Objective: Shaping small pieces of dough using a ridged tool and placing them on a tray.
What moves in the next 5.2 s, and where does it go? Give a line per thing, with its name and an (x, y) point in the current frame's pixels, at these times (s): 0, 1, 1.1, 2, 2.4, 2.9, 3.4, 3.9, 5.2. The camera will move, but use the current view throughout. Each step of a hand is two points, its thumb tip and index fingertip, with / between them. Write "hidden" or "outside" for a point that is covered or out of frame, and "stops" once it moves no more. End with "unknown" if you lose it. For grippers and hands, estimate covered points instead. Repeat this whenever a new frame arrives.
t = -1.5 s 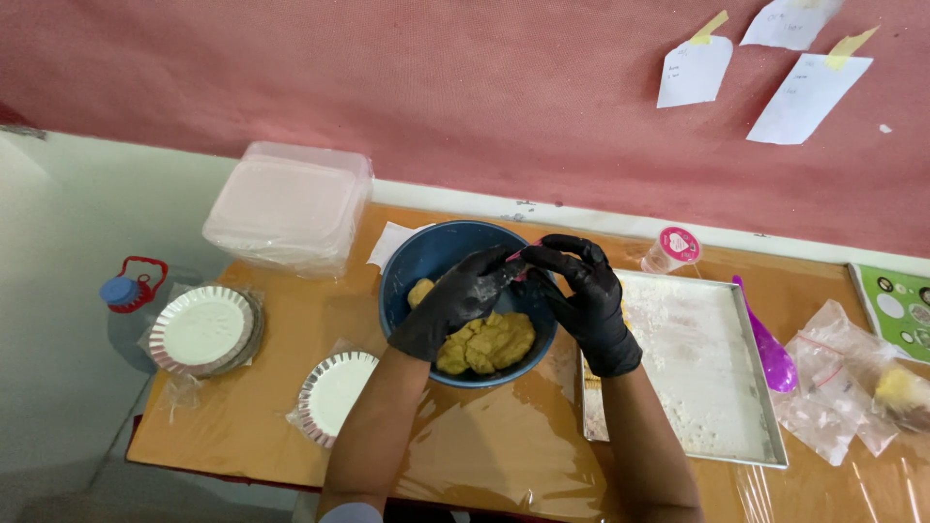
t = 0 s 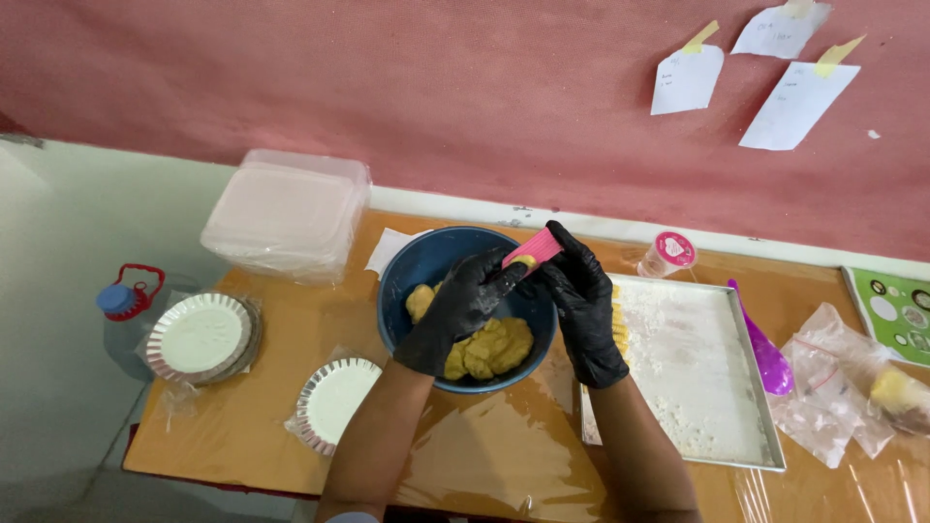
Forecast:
pink ridged paddle: (535, 248) (532, 246) (534, 246) (561, 253) stops
small yellow dough piece: (525, 261) (526, 258) (529, 259) (559, 262) (564, 263) (563, 263) (556, 262) (562, 259) (556, 267)
left hand: (527, 266)/(519, 270) (521, 259)/(516, 260) (528, 265)/(517, 256) (535, 289)/(536, 255) (531, 296)/(531, 269) (530, 304)/(532, 266) (535, 294)/(536, 263) (539, 293)/(537, 262) (527, 293)/(528, 270)
right hand: (539, 264)/(563, 226) (535, 265)/(556, 226) (539, 265)/(559, 227) (528, 247)/(531, 253) (528, 248)/(525, 270) (531, 246)/(527, 265) (521, 256)/(523, 273) (529, 248)/(537, 249) (546, 241)/(547, 251)

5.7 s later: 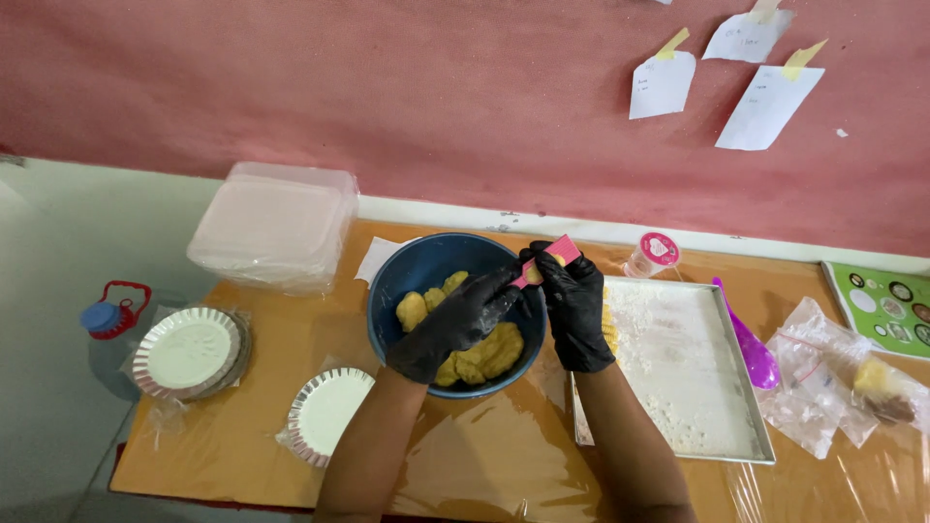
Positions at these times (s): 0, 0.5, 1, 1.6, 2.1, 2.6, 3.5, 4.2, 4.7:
right hand: (534, 252)/(539, 247) (537, 250)/(536, 247) (547, 256)/(549, 248) (545, 253)/(546, 239) (552, 250)/(555, 244) (566, 246)/(556, 247) (587, 243)/(552, 236) (556, 240)/(561, 263) (572, 245)/(565, 254)

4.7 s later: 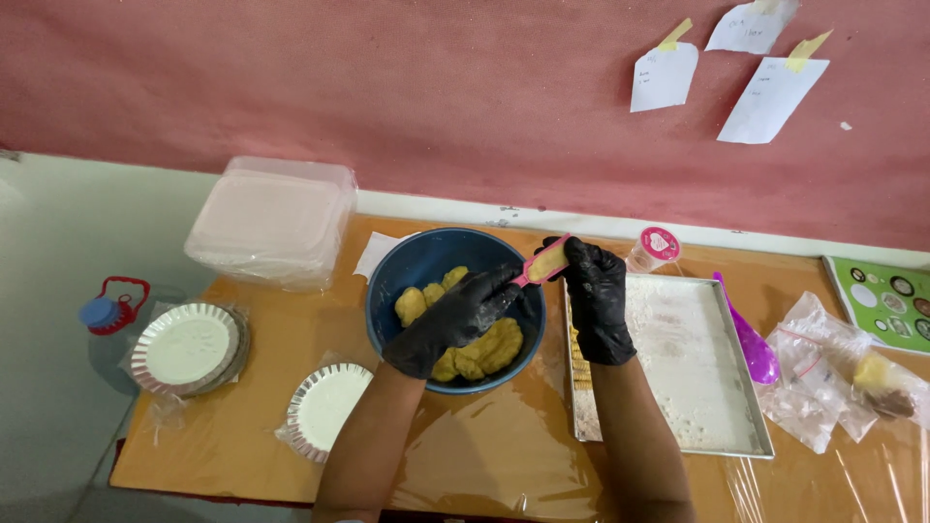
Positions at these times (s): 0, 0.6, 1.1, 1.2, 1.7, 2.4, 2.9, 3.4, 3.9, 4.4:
pink ridged paddle: (545, 260) (546, 258) (543, 252) (543, 252) (544, 248) (527, 232) (545, 243) (529, 233) (535, 244) (539, 240)
small yellow dough piece: (549, 261) (552, 258) (553, 252) (556, 250) (556, 247) (533, 226) (553, 242) (535, 227) (543, 241) (547, 237)
left hand: (513, 293)/(518, 273) (516, 289)/(519, 272) (523, 288)/(521, 260) (512, 292)/(515, 269) (516, 284)/(522, 262) (500, 270)/(499, 253) (529, 280)/(524, 248) (513, 266)/(511, 248) (514, 280)/(511, 255) (515, 280)/(512, 255)
right hand: (571, 240)/(563, 249) (551, 234)/(549, 244) (540, 242)/(539, 244) (534, 245)/(539, 247) (525, 256)/(533, 248) (538, 258)/(547, 223) (517, 258)/(525, 262) (525, 258)/(604, 197) (513, 267)/(566, 204) (540, 253)/(553, 224)

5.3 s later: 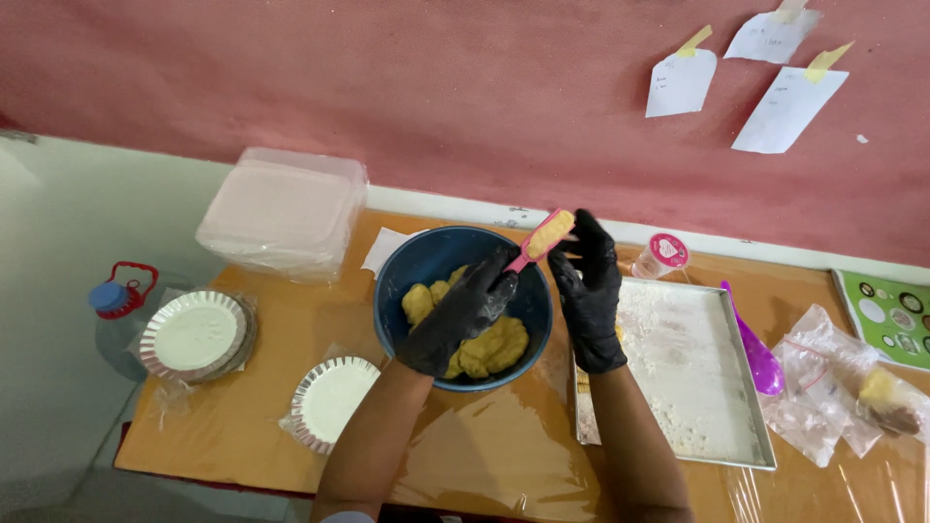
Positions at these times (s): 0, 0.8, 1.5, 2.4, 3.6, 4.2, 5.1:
pink ridged paddle: (543, 238) (546, 248) (546, 248) (550, 252) stops
small yellow dough piece: (551, 232) (556, 245) (555, 245) (561, 246) (567, 243) (568, 240) (575, 245)
left hand: (514, 280)/(514, 261) (524, 285)/(521, 256) (521, 286)/(521, 261) (516, 291)/(520, 281) (522, 293)/(522, 264) (520, 289)/(520, 262) (516, 289)/(519, 277)
right hand: (554, 251)/(589, 214) (527, 261)/(587, 205) (527, 263)/(585, 203) (550, 251)/(595, 200) (547, 246)/(584, 203) (572, 244)/(605, 200) (581, 241)/(589, 234)

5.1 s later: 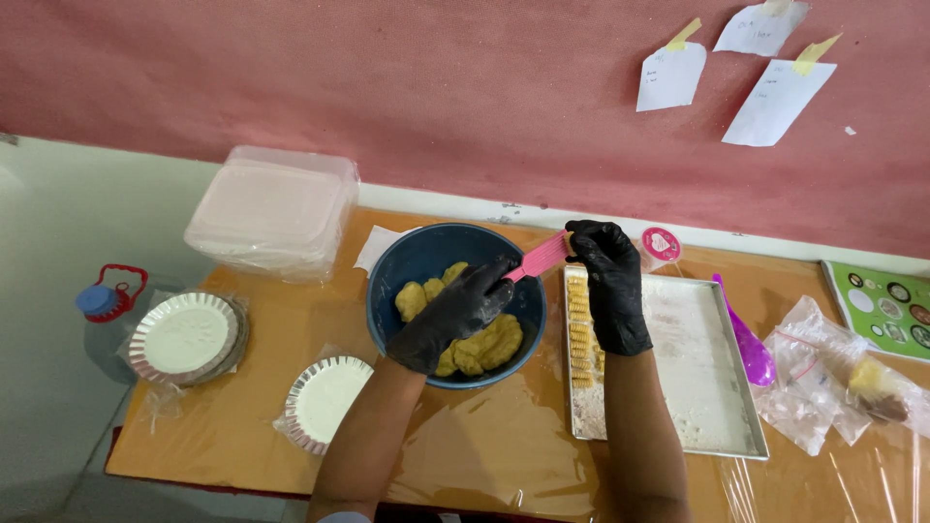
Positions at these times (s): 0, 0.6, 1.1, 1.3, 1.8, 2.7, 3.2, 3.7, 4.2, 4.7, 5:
pink ridged paddle: (543, 256) (538, 252) (536, 246) (536, 242) (532, 241) (488, 214) (462, 197) (456, 194) (470, 214) (458, 216) (463, 218)
small yellow dough piece: (570, 241) (569, 231) (621, 235) (629, 305) (601, 385) (573, 400) hidden hidden hidden hidden hidden
left hand: (511, 286)/(514, 274) (509, 284)/(508, 258) (502, 290)/(505, 279) (505, 281)/(506, 256) (497, 277)/(502, 254) (458, 258)/(465, 234) (442, 242)/(444, 219) (469, 243)/(464, 220) (503, 266)/(492, 247) (507, 263)/(492, 249) (493, 273)/(483, 254)
right hand: (575, 237)/(583, 230) (562, 236)/(583, 218) (620, 237)/(632, 226) (616, 311)/(630, 292) (599, 390)/(601, 382) (554, 343)/(554, 328) (464, 322)/(468, 299) (497, 277)/(508, 228) (500, 270)/(515, 238) (507, 276)/(512, 241) (517, 269)/(525, 244)

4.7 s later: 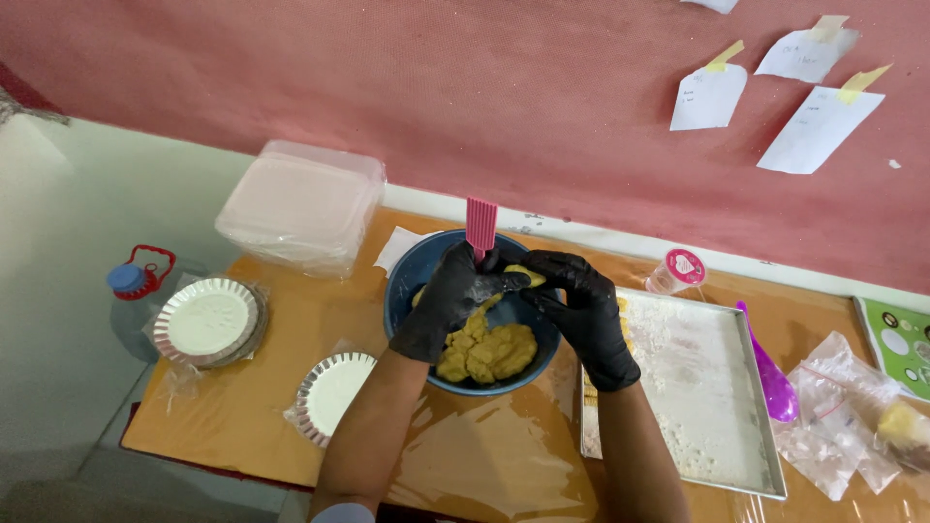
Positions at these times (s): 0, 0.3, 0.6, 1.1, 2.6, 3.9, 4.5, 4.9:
pink ridged paddle: (481, 227) (485, 229) (485, 234) (472, 227) (523, 252) (537, 262) (548, 270) (544, 273)
small yellow dough piece: (525, 275) (525, 273) (522, 275) (526, 270) (549, 271) (541, 266) (545, 271) (541, 276)
left hand: (526, 277)/(512, 262) (511, 286)/(502, 266) (528, 284)/(521, 266) (527, 275)/(482, 270) (499, 294)/(504, 266) (531, 275)/(522, 261) (537, 294)/(528, 265) (525, 294)/(518, 268)
right hand: (526, 291)/(534, 256) (537, 284)/(546, 260) (531, 290)/(543, 269) (538, 288)/(551, 271) (541, 278)/(556, 264) (577, 276)/(581, 262) (553, 266)/(564, 245) (548, 268)/(554, 259)

